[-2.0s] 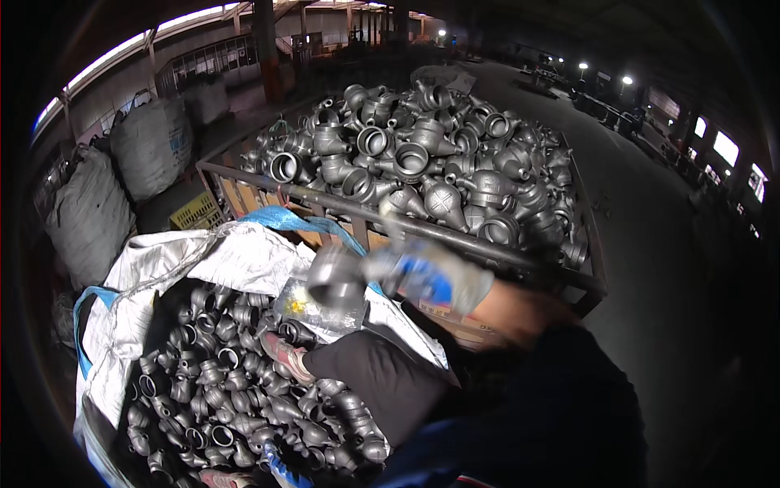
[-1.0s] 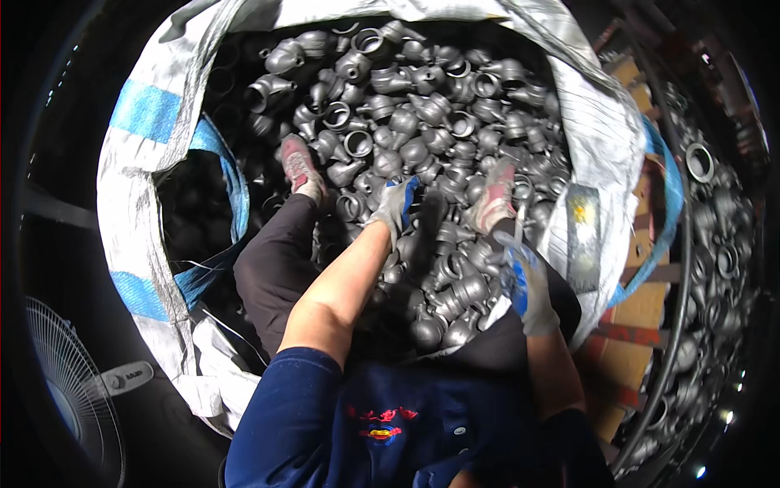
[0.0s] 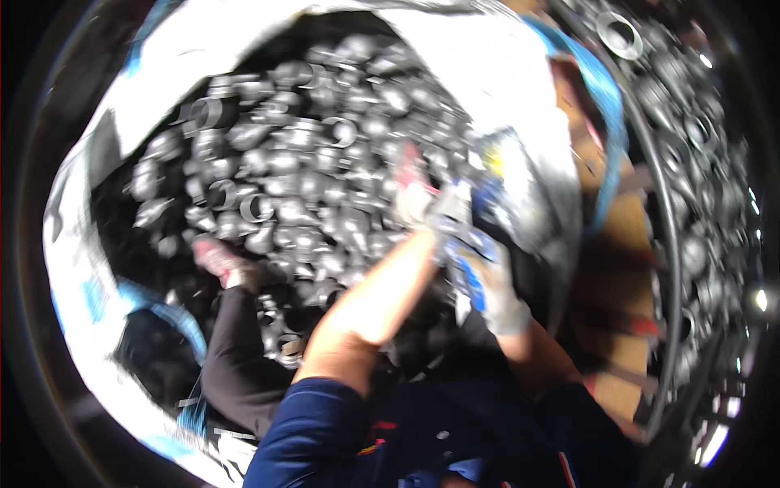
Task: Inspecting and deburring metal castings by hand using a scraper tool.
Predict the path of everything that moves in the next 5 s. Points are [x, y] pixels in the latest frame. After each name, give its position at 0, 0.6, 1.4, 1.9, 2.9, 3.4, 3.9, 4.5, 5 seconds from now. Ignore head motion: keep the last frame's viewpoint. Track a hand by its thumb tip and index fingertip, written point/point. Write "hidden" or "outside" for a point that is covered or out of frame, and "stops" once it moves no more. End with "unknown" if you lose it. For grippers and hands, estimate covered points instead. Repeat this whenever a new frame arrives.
paint-smeared metal plate: [514, 185] [475, 137] [372, 274] [377, 250] [375, 251] [369, 260] [259, 257] [253, 270] [256, 259]
left hand: [481, 175]/[487, 177] [456, 160]/[459, 154] [348, 268]/[356, 260] [396, 304]/[398, 282] [401, 301]/[405, 288] [401, 305]/[405, 294] [334, 303]/[326, 258] [315, 296]/[304, 257] [318, 307]/[315, 275]
right hand: [456, 251]/[449, 233] [488, 230]/[475, 222] [472, 242]/[460, 233] [471, 225]/[458, 221] [471, 228]/[457, 225] [475, 224]/[459, 225] [520, 210]/[513, 191] [440, 174]/[428, 160] [414, 274]/[399, 233]

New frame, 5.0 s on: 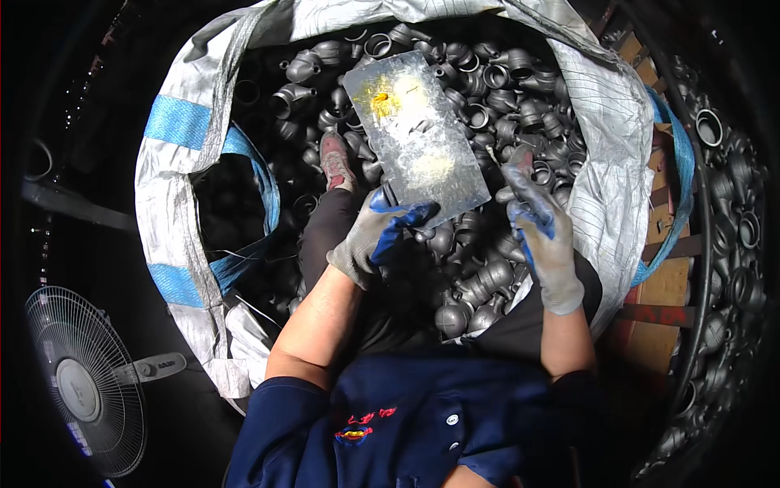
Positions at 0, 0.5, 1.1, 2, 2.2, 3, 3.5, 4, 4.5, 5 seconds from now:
paint-smeared metal plate: [416, 138] [454, 148] [460, 150] [600, 178] [614, 191] [522, 132] [508, 131] [532, 149] [632, 135] [605, 140]
thin metal scraper: [509, 174] [492, 185] [504, 209] [520, 213] [544, 204] hidden hidden hidden hidden hidden
white bulk bag with blue straps: [390, 183] [390, 183] [390, 183] [390, 183] [390, 183] [426, 132] [439, 149] [480, 120] stops
left hand: [434, 206]/[439, 184] [453, 214]/[461, 198] [453, 219]/[464, 209] [589, 226]/[594, 214] [598, 237]/[601, 233] [526, 187]/[528, 170] [522, 180]/[522, 163] [539, 203]/[542, 188] [601, 210]/[610, 194] [549, 98]/[544, 83]
right hand: [516, 214]/[517, 178] [506, 220]/[504, 189] [519, 224]/[502, 202] [546, 257]/[526, 229] [562, 251]/[553, 228] [580, 143]/[582, 139] [601, 158]/[595, 148] [591, 185]/[582, 176] [649, 227]/[660, 206] [632, 191]/[639, 180]

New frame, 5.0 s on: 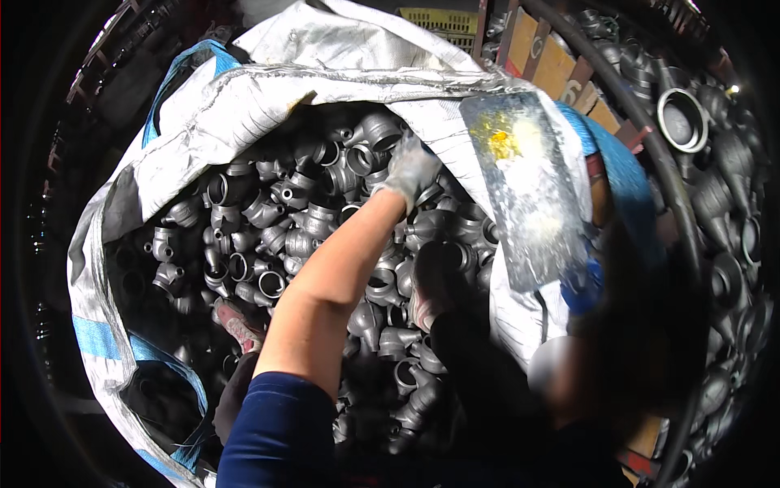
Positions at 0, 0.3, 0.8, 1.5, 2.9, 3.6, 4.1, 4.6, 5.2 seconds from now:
paint-smeared metal plate: [526, 189] [547, 195] [544, 194] [559, 200] [551, 198] [557, 205] hidden hidden [543, 202]
grey metal casting: hidden hidden hidden [431, 171] [393, 267] hidden hidden hidden hidden
grey metal casting: hidden hidden hidden hidden hidden hidden hidden [383, 144] [341, 287]
left hand: [439, 156]/[428, 136] [453, 138]/[447, 128] [391, 186]/[408, 160] [418, 190]/[418, 146] [363, 279]/[370, 279] [431, 213]/[425, 194] [359, 127]/[365, 135] [332, 158]/[335, 150] [326, 238]/[320, 207]
right hand: [580, 250]/[588, 224] [574, 259]/[579, 238] [598, 269]/[598, 247] [583, 252]/[591, 227] [585, 269]/[591, 247] [585, 270]/[598, 249] unknown

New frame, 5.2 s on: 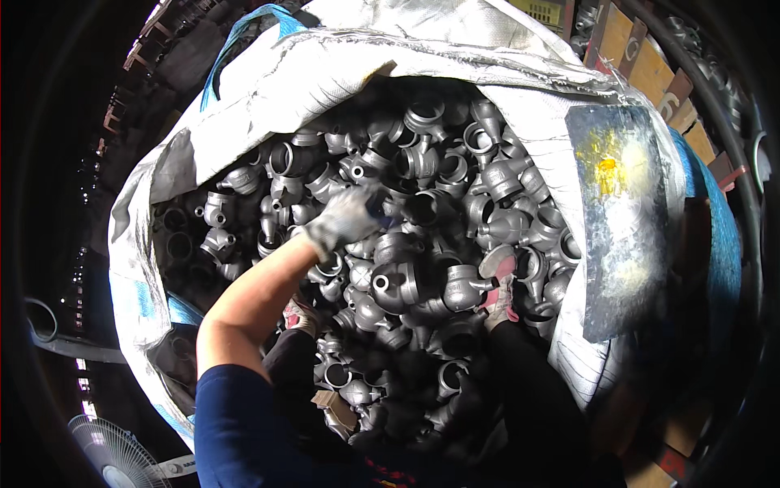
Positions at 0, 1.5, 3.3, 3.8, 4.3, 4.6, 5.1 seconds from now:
paint-smeared metal plate: [619, 220] [623, 223] [562, 223] [553, 218] [549, 223] [485, 305] [378, 426]
thin metal scraper: hidden hidden hidden hidden [610, 247] [601, 331] [435, 449]
white bulk bag with blue straps: [384, 244] [384, 244] [375, 239] [379, 242] [372, 257] stops
left hand: [388, 227]/[384, 193] [472, 143]/[476, 146] [525, 156]/[529, 136] [502, 181]/[503, 159] [506, 275]/[514, 259] [491, 366]/[500, 336] [375, 465]/[392, 438]
right hand: [649, 308]/[668, 286] [638, 301]/[655, 277] [624, 283]/[623, 264] [600, 263]/[602, 251] [593, 263]/[588, 252] [574, 353]/[570, 336] [467, 486]/[465, 470]

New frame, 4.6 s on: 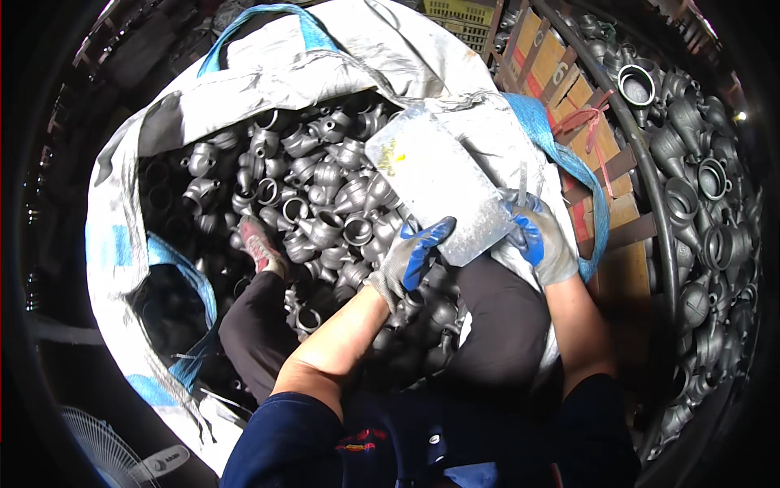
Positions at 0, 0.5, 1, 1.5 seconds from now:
paint-smeared metal plate: [439, 183] [377, 276] [359, 291] [349, 294]
thin metal scraper: [522, 190] [434, 235] [424, 311] [388, 333]
left hand: [451, 225]/[452, 212] [378, 324]/[387, 298] [379, 344]/[386, 322] [371, 339]/[371, 308]
right hand: [507, 208]/[501, 199] [465, 293]/[460, 249] [454, 354]/[443, 324] [428, 363]/[402, 339]

